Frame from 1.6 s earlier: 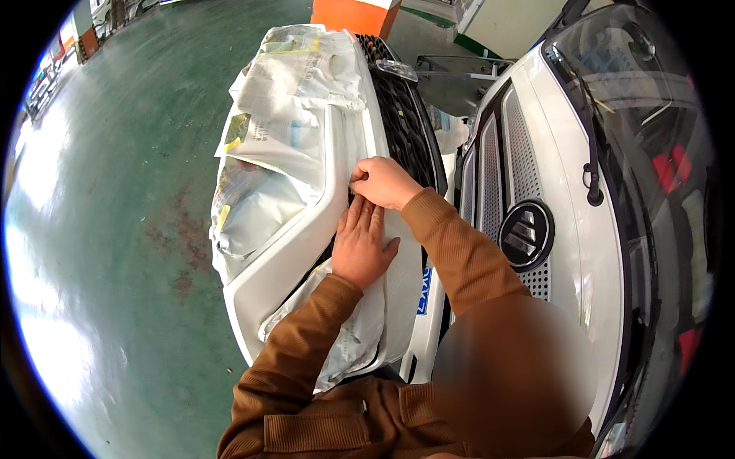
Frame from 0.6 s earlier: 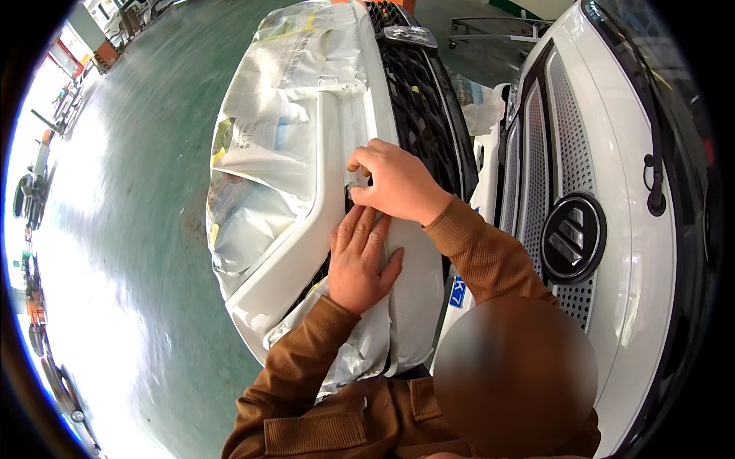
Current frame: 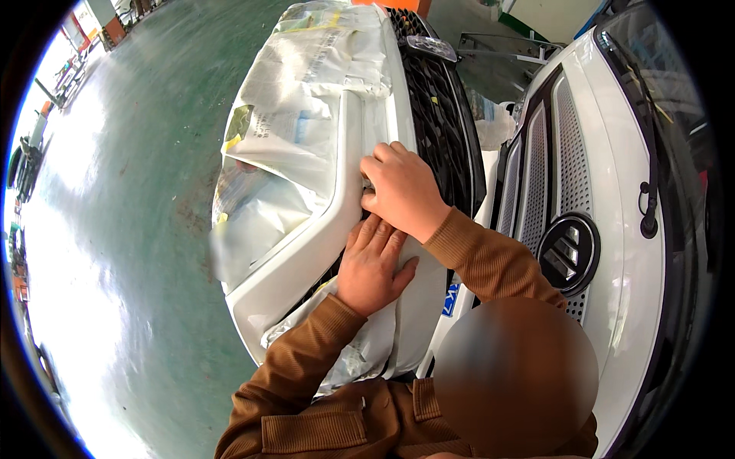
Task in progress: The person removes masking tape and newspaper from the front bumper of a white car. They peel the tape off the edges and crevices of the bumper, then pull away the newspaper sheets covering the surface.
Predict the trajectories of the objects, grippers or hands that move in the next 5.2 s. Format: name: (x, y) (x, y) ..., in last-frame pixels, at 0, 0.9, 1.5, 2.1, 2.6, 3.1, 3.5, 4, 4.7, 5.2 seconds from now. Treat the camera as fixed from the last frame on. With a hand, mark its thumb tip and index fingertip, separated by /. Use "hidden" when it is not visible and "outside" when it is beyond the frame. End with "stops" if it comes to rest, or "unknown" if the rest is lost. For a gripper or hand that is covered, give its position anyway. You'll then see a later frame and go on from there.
paint-coated newspaper sheet with yellow tape: (356, 335) (356, 335) (356, 335) (356, 335) (356, 335) (356, 335) (356, 335) (356, 335) (367, 325) (352, 310)
left hand: (411, 264)/(405, 221) (411, 259)/(407, 218) (412, 258)/(408, 222) (411, 258)/(408, 220) (408, 257)/(404, 223) (404, 255)/(393, 207) (403, 255)/(394, 207) (403, 256)/(396, 208) (405, 258)/(396, 206) (377, 176)/(367, 160)
right hand: (370, 191)/(373, 177) (375, 181)/(380, 179) (377, 177)/(386, 174) (383, 174)/(390, 172) (386, 169)/(393, 168) (389, 167)/(396, 168) (392, 166)/(398, 166) (396, 166)/(401, 166) (402, 164)/(405, 165) (388, 165)/(389, 163)

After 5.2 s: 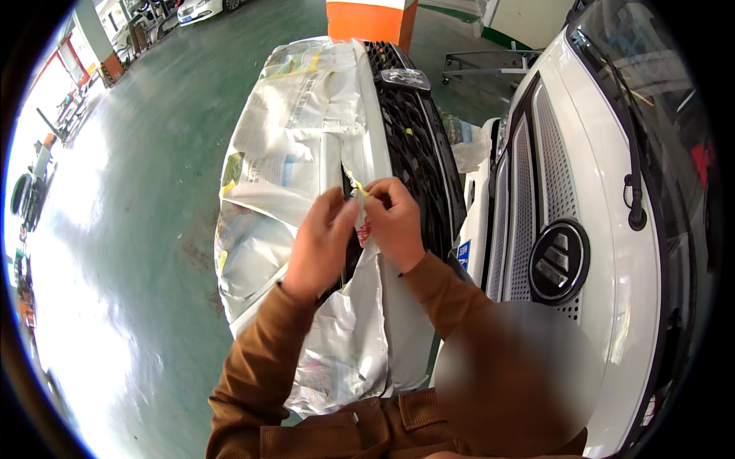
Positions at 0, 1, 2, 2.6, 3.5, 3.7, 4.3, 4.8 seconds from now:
paint-coated newspaper sheet with yellow tape: (345, 333) (313, 327) (327, 318) (330, 315) (327, 309) (329, 308) (330, 299) (334, 286)
left hand: (355, 211)/(347, 196) (352, 204)/(353, 184) (347, 194)/(354, 182) (342, 186)/(349, 170) (341, 195)/(355, 169) (344, 199)/(361, 172) (346, 178)/(334, 149) (337, 165)/(321, 147)
right hand: (368, 199)/(369, 197) (328, 258)/(333, 229) (379, 215)/(386, 191) (379, 214)/(386, 191) (365, 178)/(364, 153) (366, 172)/(352, 149) (357, 149)/(354, 139) (353, 122)/(349, 120)

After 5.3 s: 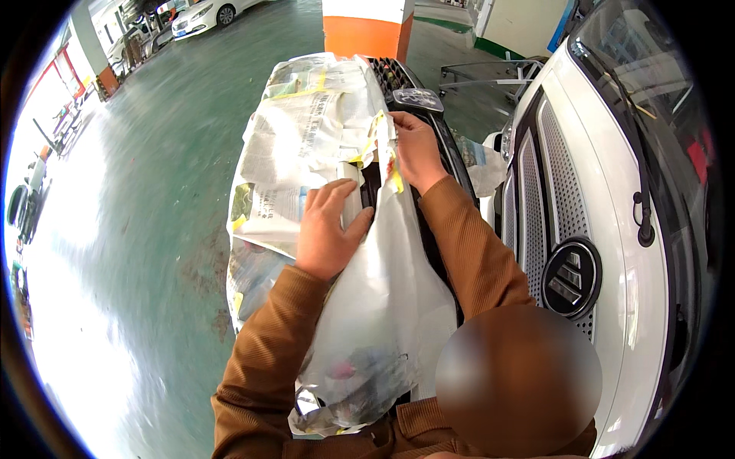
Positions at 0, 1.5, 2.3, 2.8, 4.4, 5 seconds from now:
paint-coated newspaper sheet with yellow tape: (377, 301) (418, 306) (433, 303) (439, 303) (440, 301) (426, 307)
left hand: (361, 213)/(357, 185) (405, 237)/(402, 215) (409, 243)/(405, 228) (407, 238)/(401, 232) (402, 240)/(404, 231) (397, 245)/(402, 231)
right hand: (383, 121)/(375, 119) (371, 172)/(379, 182) (375, 164)/(380, 174) (374, 168)/(373, 166) (372, 169)/(377, 173) (370, 164)/(375, 174)

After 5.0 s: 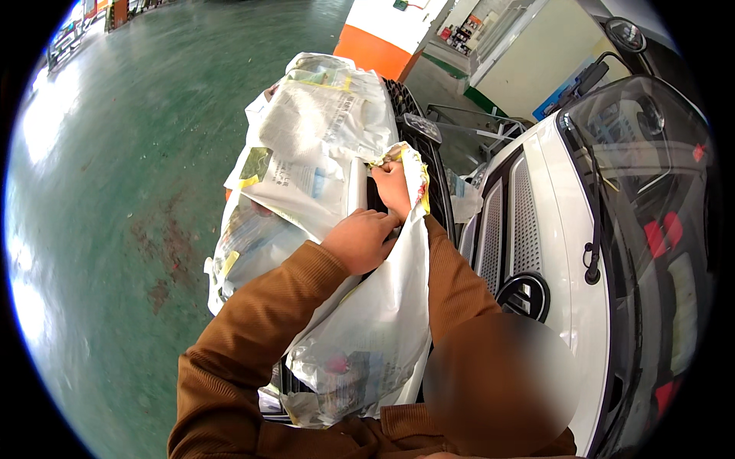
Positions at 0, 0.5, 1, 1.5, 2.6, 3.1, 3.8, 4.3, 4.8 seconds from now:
paint-coated newspaper sheet with yellow tape: (373, 318) (371, 316) (369, 312) (359, 304) (325, 111) stops
newspaper sheet with red headline and yellow tape: (257, 236) (257, 236) (257, 236) (257, 236) (257, 236) (286, 248) (277, 240) (275, 260) (270, 252)
left hand: (391, 241)/(395, 230) (390, 242)/(396, 228) (392, 232)/(391, 230) (397, 270)/(396, 244) (209, 216)/(208, 194) (242, 289)/(247, 290) (232, 262)/(239, 264) (223, 263)/(242, 266) (223, 267)/(247, 267)
right hand: (373, 168)/(373, 178) (380, 160)/(380, 162) (382, 150)/(381, 142) (413, 153)/(404, 158) (337, 419)/(331, 407) (240, 413)/(242, 405) (198, 311)/(221, 306) (219, 288)/(228, 300) (235, 284)/(237, 294)

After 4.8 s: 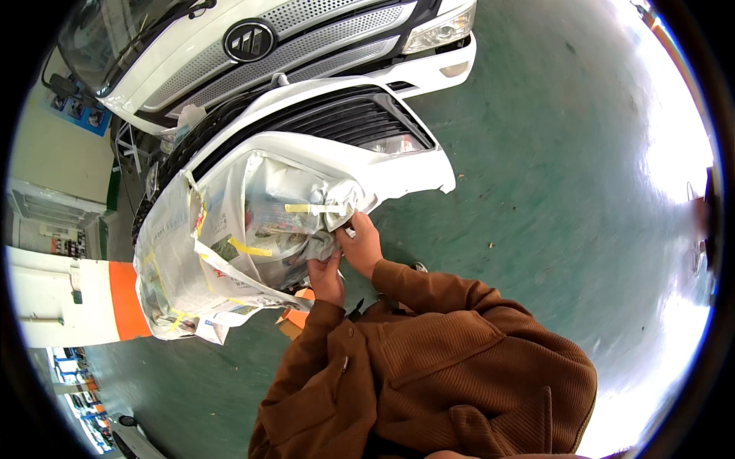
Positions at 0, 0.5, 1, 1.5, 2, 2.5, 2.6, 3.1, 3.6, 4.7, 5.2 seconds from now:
newspaper sheet with red headline and yellow tape: (287, 212) (297, 215) (295, 209) (296, 207) (298, 207) (299, 205) (299, 204) (297, 203) (302, 200) (257, 191) (237, 160)
left hand: (336, 253)/(322, 236) (334, 263)/(328, 248) (301, 244)/(307, 225) (323, 251)/(318, 225) (341, 228)/(345, 220) (341, 224)/(338, 215) (342, 224)/(338, 215) (342, 225)/(340, 217) (334, 215)/(344, 211) (288, 228)/(288, 228) (251, 240)/(246, 241)
right hand: (337, 231)/(343, 224) (333, 252)/(338, 241) (352, 204)/(338, 211) (350, 205)/(341, 210) (359, 219)/(351, 222) (347, 216)/(353, 210) (347, 215)/(353, 210) (350, 218)/(360, 213) (348, 226)/(359, 218) (314, 222)/(307, 187) (290, 220)/(278, 204)

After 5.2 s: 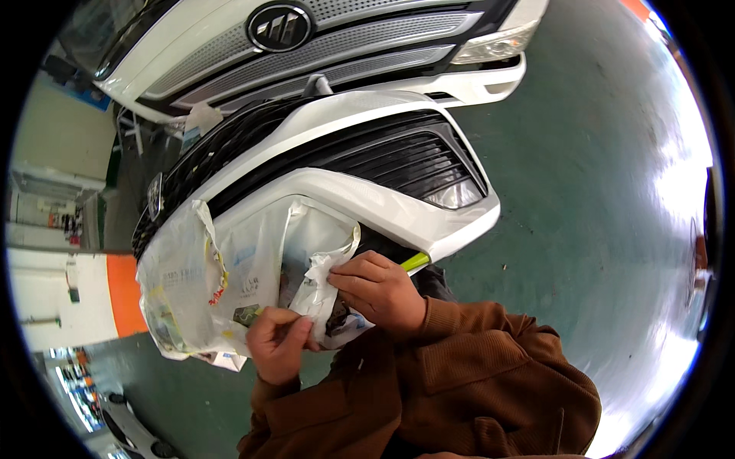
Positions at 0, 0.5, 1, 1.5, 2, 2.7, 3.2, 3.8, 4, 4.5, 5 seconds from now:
newspaper sheet with red headline and yellow tape: (299, 264) (286, 257) (291, 266) (283, 282) (270, 301) (236, 327) (212, 318) (213, 339) (209, 338) (212, 336) (203, 315)
left hand: (299, 318)/(293, 320) (346, 240)/(320, 240) (321, 231)/(310, 239) (281, 273)/(274, 277) (263, 330)/(250, 337) (243, 382)/(218, 364) (174, 317)/(168, 320) (182, 346)/(162, 320) (277, 386)/(257, 356) (210, 361)/(187, 341) (213, 352)/(203, 344)
right hand: (344, 294)/(333, 279) (335, 309)/(324, 300) (327, 321)/(312, 312) (340, 311)/(317, 298) (308, 287)/(288, 269) (220, 334)/(201, 284) (273, 380)/(244, 336) (294, 406)/(265, 370) (311, 416)/(282, 377) (323, 374)/(311, 344) (227, 271)/(239, 234)

